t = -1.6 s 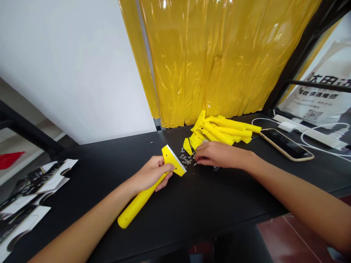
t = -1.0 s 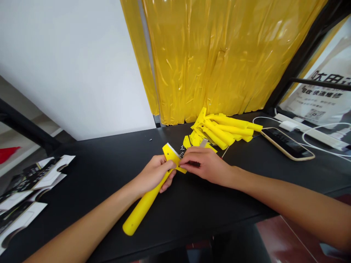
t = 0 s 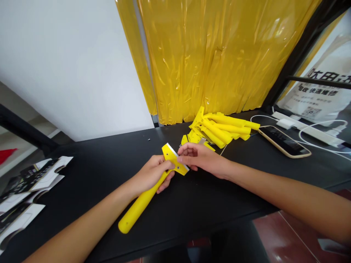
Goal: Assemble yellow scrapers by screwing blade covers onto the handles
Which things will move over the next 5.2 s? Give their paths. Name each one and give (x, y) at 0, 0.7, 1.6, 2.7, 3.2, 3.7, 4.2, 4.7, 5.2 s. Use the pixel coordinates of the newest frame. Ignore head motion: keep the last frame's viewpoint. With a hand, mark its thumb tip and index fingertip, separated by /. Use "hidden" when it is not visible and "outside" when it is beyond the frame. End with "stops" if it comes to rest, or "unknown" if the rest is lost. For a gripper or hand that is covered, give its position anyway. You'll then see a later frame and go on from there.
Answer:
yellow scraper with blade: (154, 186) (149, 192) (156, 167) (133, 152) (133, 152) (133, 154) (139, 158) (159, 181) (159, 181)
small red-handled screwdriver: (222, 153) (222, 153) (222, 153) (210, 154) (168, 127) (160, 131) (175, 124) (190, 133) (190, 135)
tiny silver screw: (149, 140) (149, 140) (149, 140) (149, 140) (149, 140) (146, 142) (160, 137) (174, 153) (174, 154)
left hand: (175, 166)/(170, 177) (178, 175)/(179, 179) (177, 167)/(183, 163) (138, 135)/(134, 135) (138, 135)/(133, 137) (137, 135)/(134, 135) (149, 138)/(148, 137) (175, 156)/(179, 160) (177, 158)/(179, 161)
right hand: (176, 161)/(178, 157) (174, 179)/(174, 172) (182, 157)/(187, 154) (214, 161)/(213, 160) (169, 121)/(173, 119) (161, 125)/(165, 125) (180, 116)/(182, 118) (197, 124)/(194, 121) (197, 126)/(195, 122)

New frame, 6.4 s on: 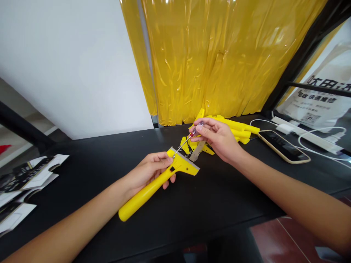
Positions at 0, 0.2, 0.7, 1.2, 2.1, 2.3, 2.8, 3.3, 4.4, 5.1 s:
yellow scraper with blade: (156, 183) (156, 183) (156, 184) (157, 183) (157, 185) (157, 185) (157, 185) (158, 186) (141, 167) (141, 164)
small red-handled screwdriver: (189, 137) (189, 136) (190, 137) (190, 137) (192, 138) (192, 138) (196, 149) (194, 153) (181, 152) (178, 154)
left hand: (176, 160)/(178, 163) (176, 160)/(178, 163) (176, 159)/(178, 164) (176, 161)/(179, 164) (179, 161)/(180, 165) (179, 162)/(180, 166) (178, 162)/(179, 166) (179, 161)/(180, 165) (155, 151)/(157, 144) (153, 151)/(156, 143)
right hand: (197, 128)/(195, 125) (196, 129)/(194, 126) (197, 129)/(195, 128) (197, 130)/(195, 128) (200, 129)/(197, 128) (200, 131)/(197, 128) (197, 153)/(189, 152) (189, 163)/(198, 153) (184, 152)/(186, 161) (178, 155)/(180, 162)

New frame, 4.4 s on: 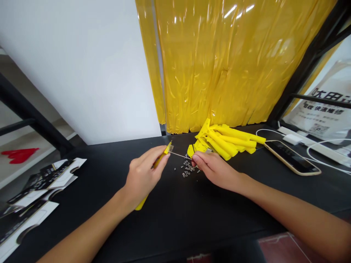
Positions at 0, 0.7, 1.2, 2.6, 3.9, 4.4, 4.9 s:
yellow scraper with blade: (154, 172) (153, 169) (154, 168) (154, 168) (154, 171) (154, 167) (136, 170)
small red-handled screwdriver: (190, 159) (186, 161) (188, 161) (188, 160) (188, 160) (187, 161) (213, 133)
left hand: (166, 157)/(168, 150) (164, 157)/(167, 150) (163, 157)/(167, 149) (164, 156)/(166, 150) (166, 157)/(167, 150) (164, 158)/(169, 148) (149, 148)/(145, 141)
right hand: (193, 159)/(194, 167) (187, 162)/(189, 169) (190, 156)/(190, 172) (186, 162)/(189, 163) (190, 162)/(191, 171) (190, 158)/(196, 171) (210, 137)/(214, 139)

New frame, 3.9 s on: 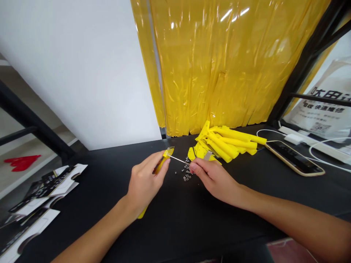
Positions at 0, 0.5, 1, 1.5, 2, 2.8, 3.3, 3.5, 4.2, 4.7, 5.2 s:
yellow scraper with blade: (155, 177) (155, 173) (137, 175) (136, 173) (129, 177) (141, 164) (140, 183) (144, 185) (148, 193) (153, 178) (156, 176)
small red-handled screwdriver: (189, 164) (188, 166) (213, 136) (221, 138) (192, 167) (226, 136) (225, 137) (215, 142) (199, 166) (209, 152) (203, 171)
yellow scraper handle: hidden hidden hidden (220, 142) (186, 169) (222, 140) hidden hidden hidden hidden hidden
left hand: (167, 162)/(168, 155) (164, 163)/(169, 153) (150, 152)/(146, 145) (147, 156)/(141, 151) (185, 172)/(180, 157) (155, 158)/(146, 144) (164, 159)/(156, 162) (166, 160)/(161, 162) (171, 165)/(168, 171) (167, 155)/(170, 170) (174, 177)/(180, 175)
right hand: (191, 166)/(192, 175) (190, 162)/(197, 175) (211, 140)/(215, 142) (218, 143)/(224, 146) (184, 183)/(194, 174) (220, 144)/(226, 140) (218, 144)/(225, 139) (210, 146)/(212, 144) (196, 169)/(197, 169) (199, 154)/(199, 153) (192, 171)/(188, 168)

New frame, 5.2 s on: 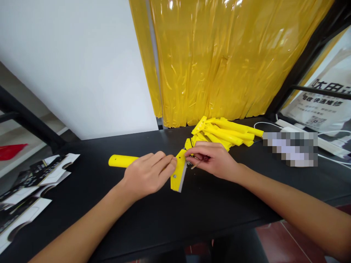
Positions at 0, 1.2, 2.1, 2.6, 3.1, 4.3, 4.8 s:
yellow scraper with blade: (151, 165) (158, 170) (158, 168) (159, 168) (150, 163) (160, 192) (159, 192)
small red-handled screwdriver: (200, 160) (193, 150) (187, 156) (192, 150) (202, 149) (190, 158) (188, 154)
left hand: (170, 166)/(176, 165) (176, 175)/(187, 173) (176, 170)/(184, 167) (176, 173)/(185, 169) (166, 160)/(175, 151) (182, 164)/(182, 171) (181, 165)/(182, 172)
right hand: (188, 160)/(184, 158) (186, 168)/(186, 163) (186, 165)/(186, 167) (185, 166)/(186, 161) (197, 162)/(196, 160) (186, 163)/(187, 165) (183, 164)/(183, 161)

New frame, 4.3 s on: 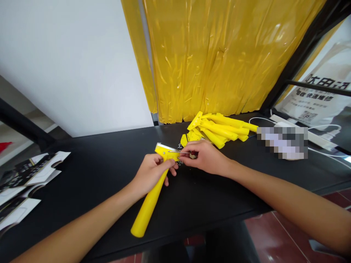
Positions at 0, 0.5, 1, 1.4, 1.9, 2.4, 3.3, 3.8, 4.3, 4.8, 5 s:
yellow scraper with blade: (155, 188) (154, 188) (152, 182) stops
small red-handled screwdriver: (185, 153) (183, 150) (189, 132) (192, 142) (189, 144) stops
left hand: (177, 160)/(177, 167) (176, 161)/(177, 168) (169, 153)/(171, 163) (169, 154)/(171, 162) (169, 154)/(170, 161) (168, 153)/(169, 161) stops
right hand: (181, 159)/(182, 161) (178, 160)/(178, 157) (192, 137)/(191, 132) (193, 143)/(193, 144) (190, 148)/(189, 144) (191, 147)/(190, 142) (189, 148)/(190, 146) (188, 147)/(194, 146) (189, 144)/(193, 142) (190, 147)/(191, 144) (189, 144)/(198, 146)

